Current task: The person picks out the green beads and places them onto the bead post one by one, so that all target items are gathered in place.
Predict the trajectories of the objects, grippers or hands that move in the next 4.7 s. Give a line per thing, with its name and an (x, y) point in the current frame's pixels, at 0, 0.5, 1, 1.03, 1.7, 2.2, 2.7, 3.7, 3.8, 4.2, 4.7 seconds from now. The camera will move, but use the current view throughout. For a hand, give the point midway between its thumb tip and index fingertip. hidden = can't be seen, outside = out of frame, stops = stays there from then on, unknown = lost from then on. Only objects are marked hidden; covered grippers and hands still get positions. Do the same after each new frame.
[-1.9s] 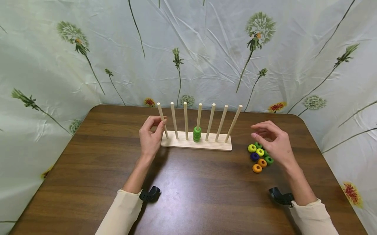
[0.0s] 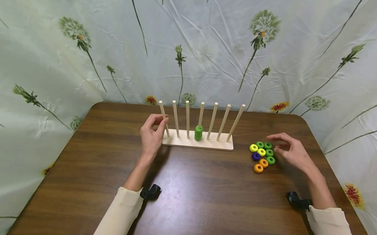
green wooden bead: (267, 146) (267, 146) (268, 145) (268, 145) (267, 144) (267, 141) (268, 136) (261, 128) (260, 127) (258, 124) (254, 122)
right hand: (271, 144) (272, 148) (268, 147) (267, 147) (265, 145) (266, 141) (267, 137) (260, 128) (259, 127) (258, 124) (253, 123)

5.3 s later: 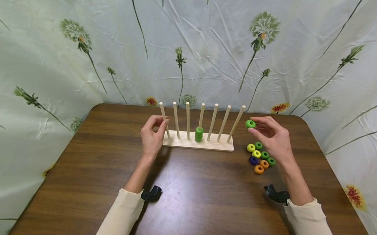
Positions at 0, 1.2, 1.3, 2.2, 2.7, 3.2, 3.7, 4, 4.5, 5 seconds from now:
green wooden bead: (250, 124) (237, 127) (236, 127) (228, 125) (222, 123) (219, 122) (215, 120) (214, 118) (212, 115) (210, 113)
right hand: (250, 124) (238, 129) (236, 129) (228, 127) (223, 126) (218, 125) (215, 122) (214, 120) (212, 117) (210, 115)

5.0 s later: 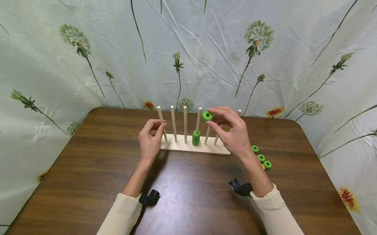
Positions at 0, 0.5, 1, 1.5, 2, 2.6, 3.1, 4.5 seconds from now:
green wooden bead: (207, 116) (204, 112) (203, 109) (201, 108) (197, 130) stops
right hand: (207, 118) (203, 113) (201, 111) (200, 110) (201, 112) (209, 115) (219, 121) (234, 134)

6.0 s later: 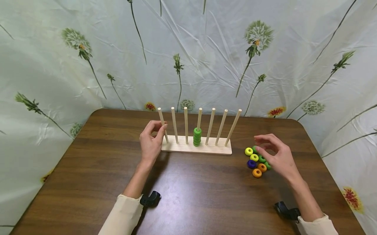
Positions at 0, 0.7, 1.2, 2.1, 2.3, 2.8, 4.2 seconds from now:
green wooden bead: (256, 149) (256, 149) (256, 149) (256, 149) (256, 149) (255, 149) (254, 140)

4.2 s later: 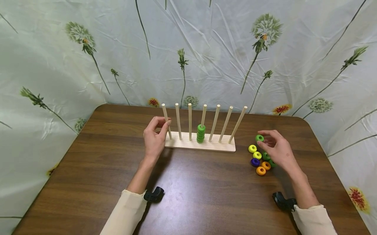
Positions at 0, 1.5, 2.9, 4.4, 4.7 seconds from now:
green wooden bead: (259, 138) (255, 131) (243, 131) (234, 124) (232, 122)
right hand: (258, 138) (253, 131) (243, 133) (235, 126) (233, 124)

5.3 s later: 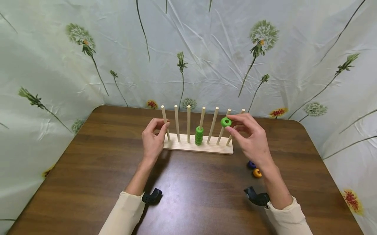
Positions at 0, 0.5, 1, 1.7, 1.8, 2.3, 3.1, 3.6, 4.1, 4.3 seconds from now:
green wooden bead: (226, 122) (221, 119) (217, 118) (211, 115) (211, 115) (208, 111) (205, 108) (205, 106) (201, 125) (201, 125)
right hand: (226, 124) (221, 121) (217, 120) (211, 117) (210, 116) (207, 113) (204, 109) stops

